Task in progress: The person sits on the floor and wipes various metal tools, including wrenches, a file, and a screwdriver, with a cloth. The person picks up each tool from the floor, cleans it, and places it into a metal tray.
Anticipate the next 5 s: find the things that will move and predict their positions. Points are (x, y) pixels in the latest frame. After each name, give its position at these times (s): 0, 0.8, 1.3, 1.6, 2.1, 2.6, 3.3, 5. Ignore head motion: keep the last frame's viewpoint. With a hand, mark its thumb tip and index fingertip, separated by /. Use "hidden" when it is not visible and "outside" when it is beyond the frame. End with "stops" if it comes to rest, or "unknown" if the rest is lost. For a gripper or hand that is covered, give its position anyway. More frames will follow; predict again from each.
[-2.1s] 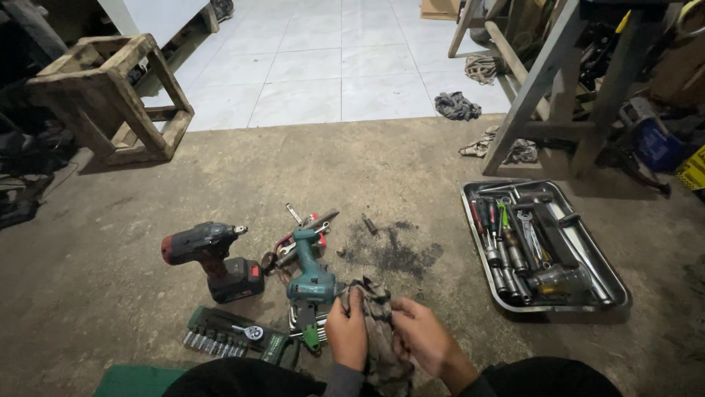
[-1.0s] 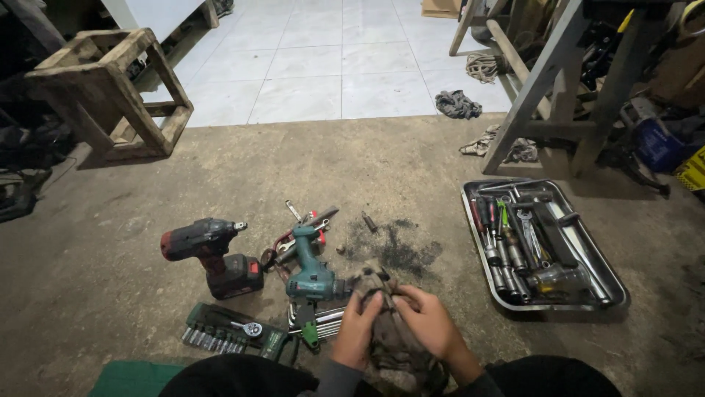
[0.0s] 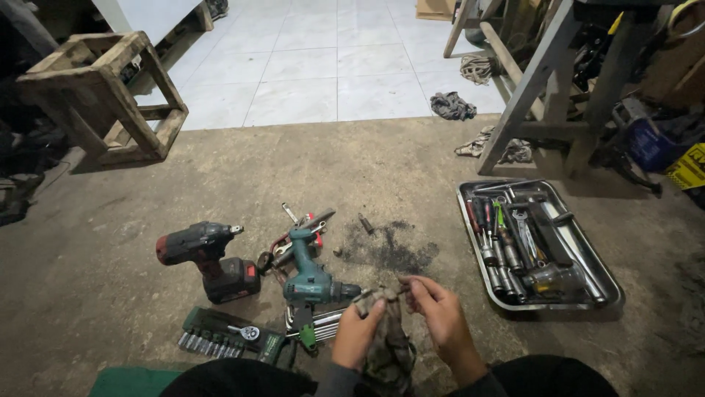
thin metal tool bit: (403, 289) (407, 292) (404, 293) (406, 292) (389, 296) (410, 291) (524, 276) hidden
left hand: (379, 301)/(382, 304) (387, 304)/(388, 317) (385, 299)/(391, 297) (385, 298)/(387, 320) (381, 300)/(389, 309) (397, 307)/(385, 316) (390, 310)/(381, 314) (417, 384)/(412, 362)
right hand: (416, 283)/(402, 284) (428, 276)/(412, 279) (428, 277)/(409, 278) (425, 277)/(410, 283) (398, 292)/(384, 292) (428, 276)/(415, 277) (520, 284)/(524, 285) (378, 275)/(382, 270)

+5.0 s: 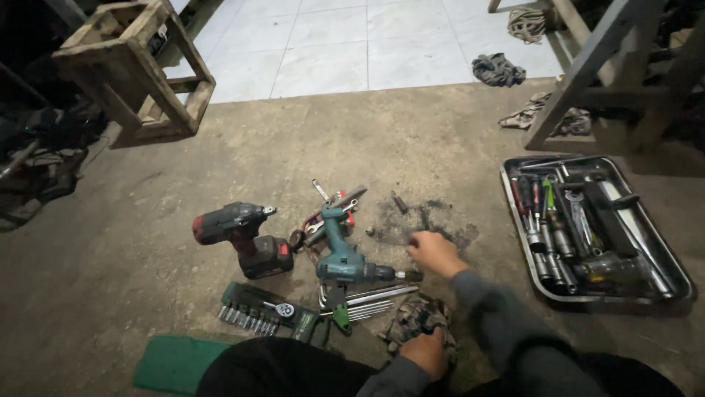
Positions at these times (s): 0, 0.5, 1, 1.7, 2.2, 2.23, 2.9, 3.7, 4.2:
dirty cloth rag: (419, 323) (415, 326) (413, 328) (413, 331) (423, 331) (421, 329) (433, 331) (437, 346) (448, 347)
short dark metal socket: (400, 203) (400, 203) (397, 208) (449, 278) (415, 299) (418, 298) (428, 290) (426, 295) (440, 300)
right hand: (407, 251)/(412, 246) (389, 209)/(394, 197) (404, 212)/(403, 206) (461, 281)/(451, 267) (427, 303)/(428, 299) (427, 301)/(429, 299) (437, 287)/(434, 286) (437, 288)/(432, 283) (449, 282)/(441, 277)

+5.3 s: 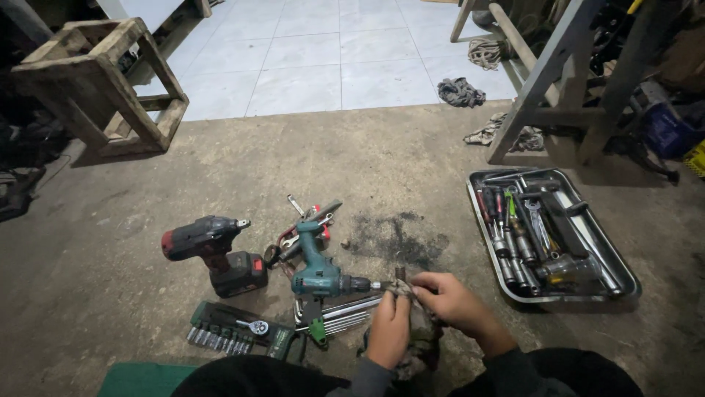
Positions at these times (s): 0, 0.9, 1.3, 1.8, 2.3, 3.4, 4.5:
dirty cloth rag: (416, 333) (414, 333) (414, 332) (394, 326) (400, 325) (390, 334) (390, 327)
short dark metal socket: (401, 276) (414, 277) (427, 264) (393, 284) (409, 291) hidden hidden
left hand: (404, 294)/(405, 296) (406, 303)/(402, 304) (392, 297)/(394, 297) (383, 291)/(382, 296) (383, 290)/(380, 292) (367, 300)/(364, 296) (410, 347)/(400, 339)
right hand: (413, 291)/(407, 287) (416, 271)/(411, 275) (422, 267)/(419, 257) (403, 296)/(400, 290) (418, 291)/(421, 289) (563, 282)/(558, 285) (408, 263)/(419, 267)

